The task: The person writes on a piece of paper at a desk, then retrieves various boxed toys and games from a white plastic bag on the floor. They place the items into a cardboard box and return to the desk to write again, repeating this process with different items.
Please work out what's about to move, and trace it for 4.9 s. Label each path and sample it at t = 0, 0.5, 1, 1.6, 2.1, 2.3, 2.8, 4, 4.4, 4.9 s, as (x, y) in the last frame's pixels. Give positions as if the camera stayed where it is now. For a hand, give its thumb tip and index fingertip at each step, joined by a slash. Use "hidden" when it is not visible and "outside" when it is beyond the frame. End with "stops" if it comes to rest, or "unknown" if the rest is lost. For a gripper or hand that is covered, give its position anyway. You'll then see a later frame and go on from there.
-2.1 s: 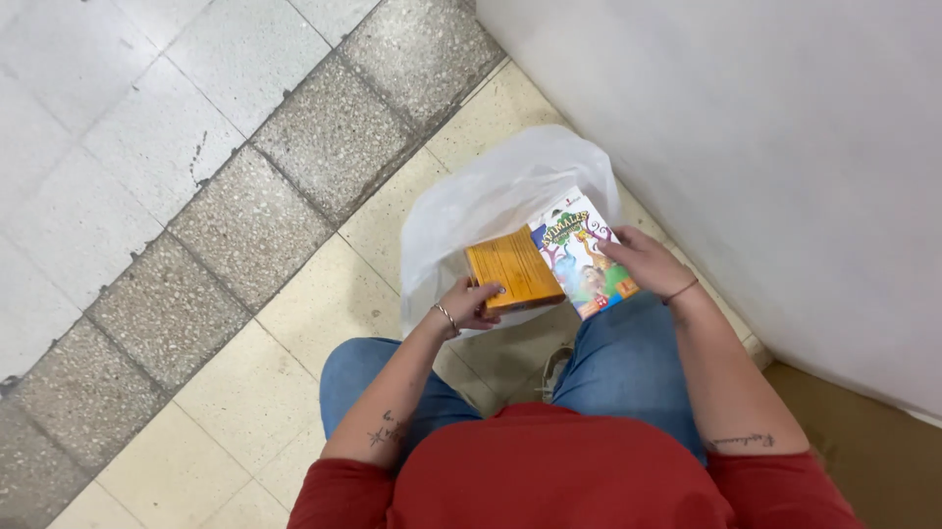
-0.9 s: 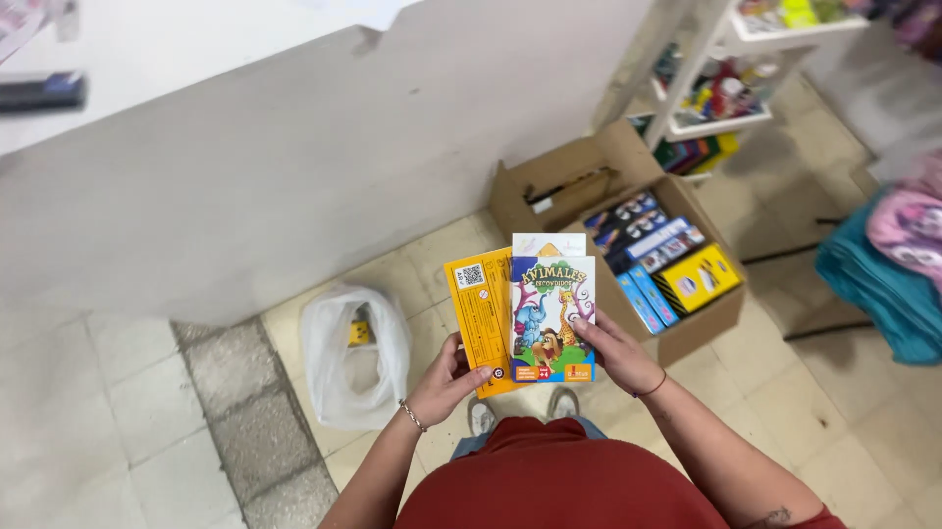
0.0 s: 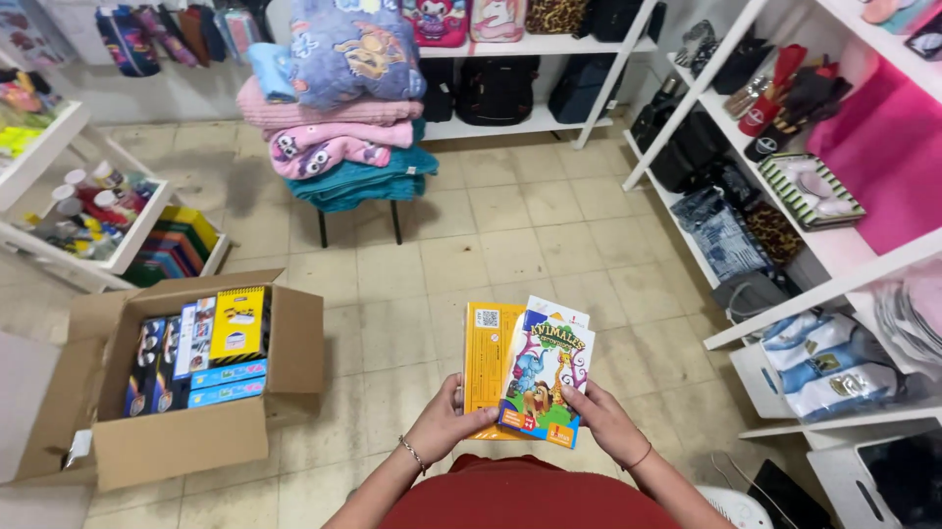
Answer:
orange Trabado puzzle game box: (487, 367) (468, 378) (429, 361) (431, 357) (383, 393) (317, 452) outside outside outside hidden
Animales card game packs: (548, 375) (523, 397) (484, 383) (487, 382) (443, 395) (383, 416) outside outside outside outside
left hand: (492, 408)/(478, 379) (463, 419)/(458, 389) (421, 402)/(420, 374) (433, 409)/(420, 362) (412, 451)/(371, 407) (346, 509)/(313, 476) outside unknown
right hand: (567, 387)/(555, 384) (541, 413)/(529, 408) (497, 404)/(491, 395) (495, 403)/(497, 389) (461, 414)/(458, 386) (412, 421)/(400, 405) outside outside outside outside

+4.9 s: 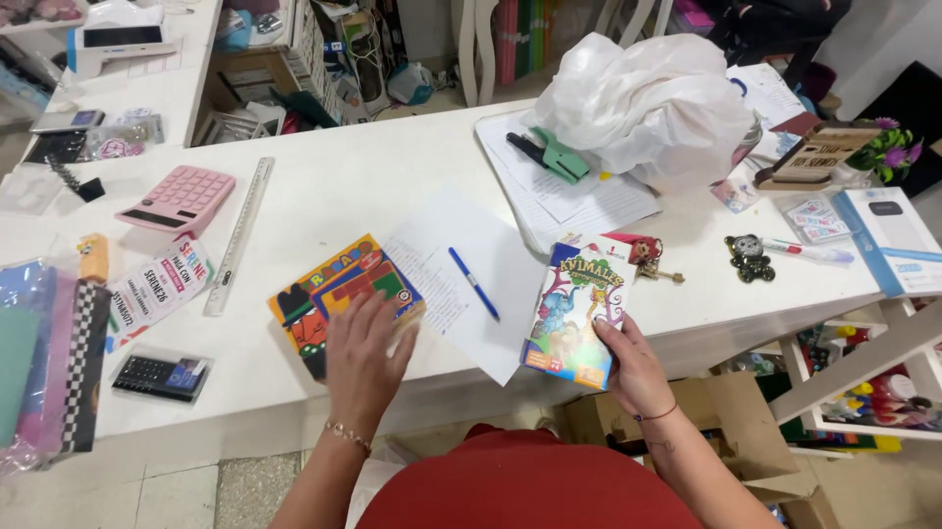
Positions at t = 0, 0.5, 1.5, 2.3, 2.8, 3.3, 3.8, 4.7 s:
orange Trabado puzzle game box: (341, 301) (319, 318) stops
Animales card game packs: (577, 313) (687, 259) (704, 264) (762, 279) (878, 230) (635, 195) hidden hidden
crumpled white plastic bag: (645, 110) (644, 106) (625, 90) (679, 169) (688, 151) (696, 148) (680, 129) (655, 153)
left hand: (412, 327)/(397, 301) (578, 116)/(561, 111) (541, 82)/(530, 90) (595, 206)/(602, 154) (624, 58)/(603, 88) (587, 60)/(565, 123) (514, 103)/(535, 131) (605, 196)/(574, 159)
right hand: (605, 324)/(594, 306) (715, 276)/(702, 256) (737, 280)/(725, 263) (801, 280)/(772, 256) (875, 278)/(892, 261) (692, 169)/(665, 162) (654, 149)/(629, 134) (734, 325)/(729, 320)

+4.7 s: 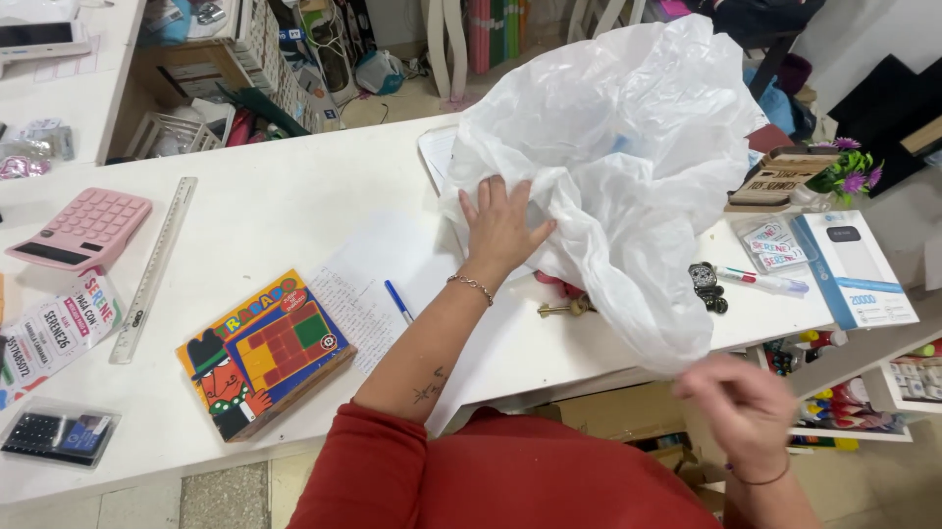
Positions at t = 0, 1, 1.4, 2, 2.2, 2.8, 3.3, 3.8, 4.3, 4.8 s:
crumpled white plastic bag: (618, 169) (624, 115) (614, 120) (616, 131) (614, 128) (599, 133) stops
blue pen: (399, 301) (399, 301) (399, 301) (399, 301) (399, 301) (399, 301) (391, 298) (421, 356) (405, 355) (420, 354)
left hand: (558, 225)/(526, 182) (522, 210)/(520, 200) (500, 179)/(499, 173) (554, 177)/(545, 169) (545, 160)/(547, 145) (352, 323)/(338, 309) (338, 392)/(331, 377) (356, 411)/(347, 386) (347, 404)/(340, 385) (349, 405)/(343, 390)
right hand: (684, 382)/(681, 372) (521, 170)/(536, 156) (535, 161)/(529, 161) (560, 254)/(553, 228) (565, 265)/(556, 246) (423, 347)/(444, 335) (398, 335)/(404, 328) (382, 356)/(379, 341) (382, 361)/(386, 351) (395, 348)/(387, 363)

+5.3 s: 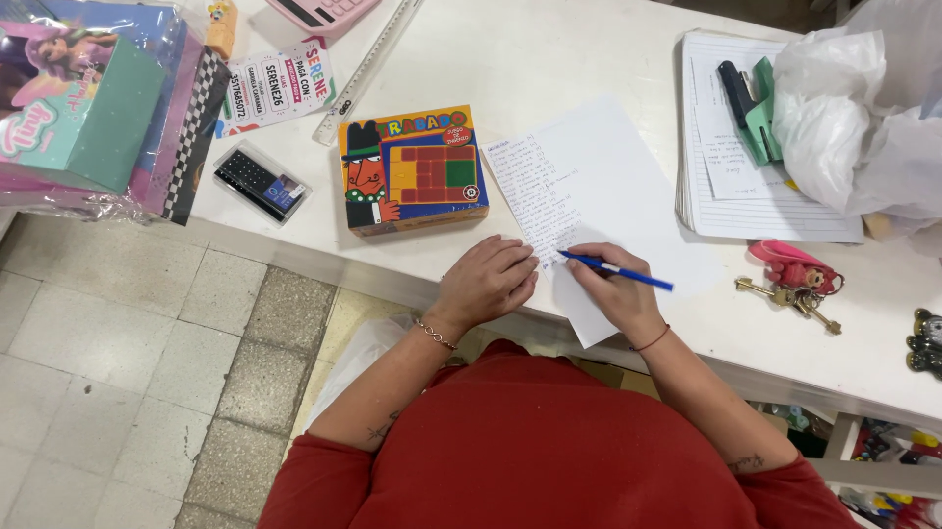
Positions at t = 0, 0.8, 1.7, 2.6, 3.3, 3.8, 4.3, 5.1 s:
blue pen: (615, 270) (611, 267) (615, 262) (623, 260) (626, 259) (629, 257) (628, 256) (641, 254)
right hand: (574, 265)/(574, 256) (566, 273)/(572, 271) (570, 267)/(577, 266) (579, 264)/(584, 263) (582, 262)/(589, 262) (584, 260)/(591, 261) (590, 258)/(596, 260) (598, 257)/(602, 258)

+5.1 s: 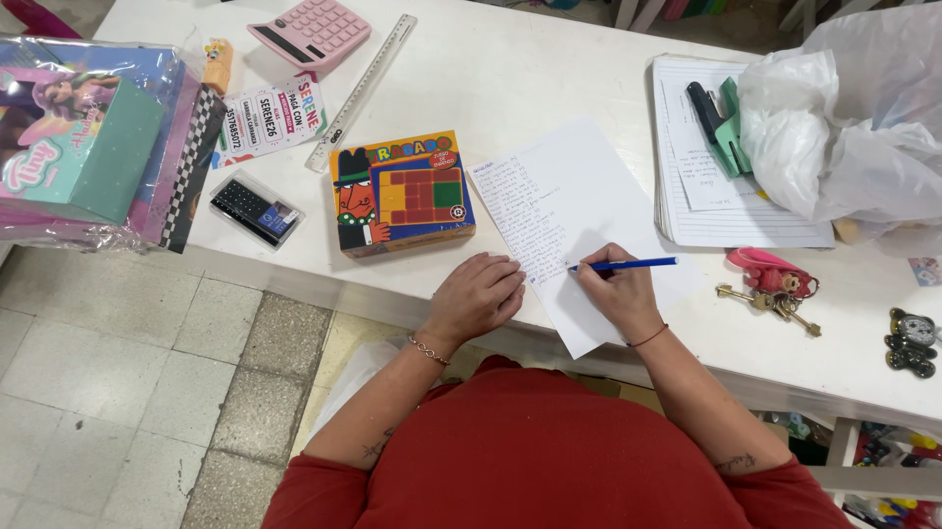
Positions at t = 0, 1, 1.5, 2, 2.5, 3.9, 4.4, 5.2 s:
orange Trabado puzzle game box: (400, 193) (400, 193) (401, 193) (647, 273) outside outside outside outside
blue pen: (624, 264) (570, 230) (563, 253) (563, 253) (563, 253) hidden hidden hidden
left hand: (519, 289)/(520, 276) (495, 291)/(495, 281) (359, 241)/(335, 217) (549, 317)/(544, 283) outside outside outside outside
right hand: (582, 269)/(587, 270) (554, 264)/(589, 280) (455, 225)/(473, 203) (682, 377)/(732, 341) outside outside outside outside

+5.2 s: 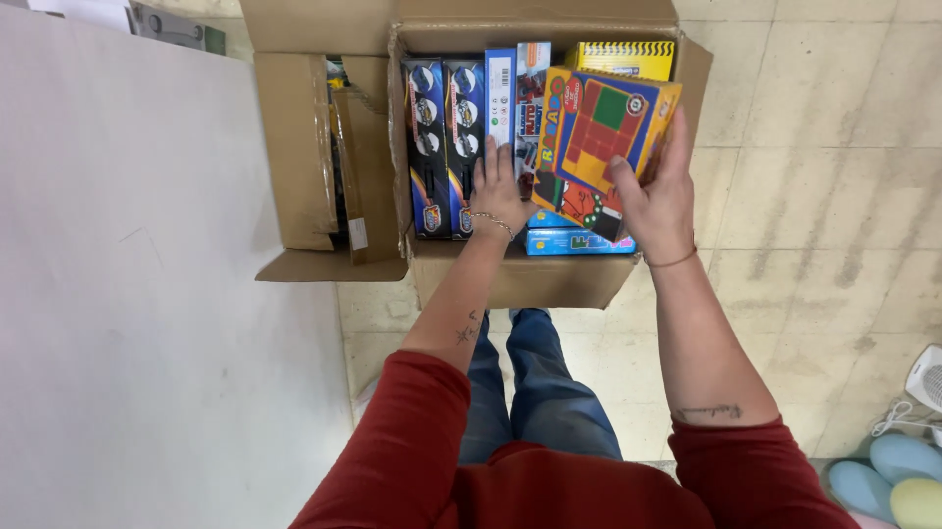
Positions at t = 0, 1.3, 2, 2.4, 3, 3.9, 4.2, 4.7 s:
orange Trabado puzzle game box: (603, 150) (566, 68) (560, 117) (560, 117) (560, 117) hidden hidden hidden
white plastic bag with toys: (386, 420) (386, 420) (386, 420) (386, 420) (386, 420) (406, 446) (414, 406) (389, 375)
left hand: (542, 200)/(503, 142) (518, 176)/(521, 159) (533, 233)/(538, 198) (521, 319)/(522, 302) (465, 487)/(459, 472) (433, 480)/(439, 467) (405, 457)/(421, 441) (363, 515)/(360, 505)
right hand: (617, 160)/(672, 108) (542, 109)/(568, 70) (524, 201)/(552, 170) (525, 309)/(523, 295) (423, 515)/(421, 492) (419, 471)/(417, 463) (406, 427)/(408, 422) (373, 354)/(369, 345)

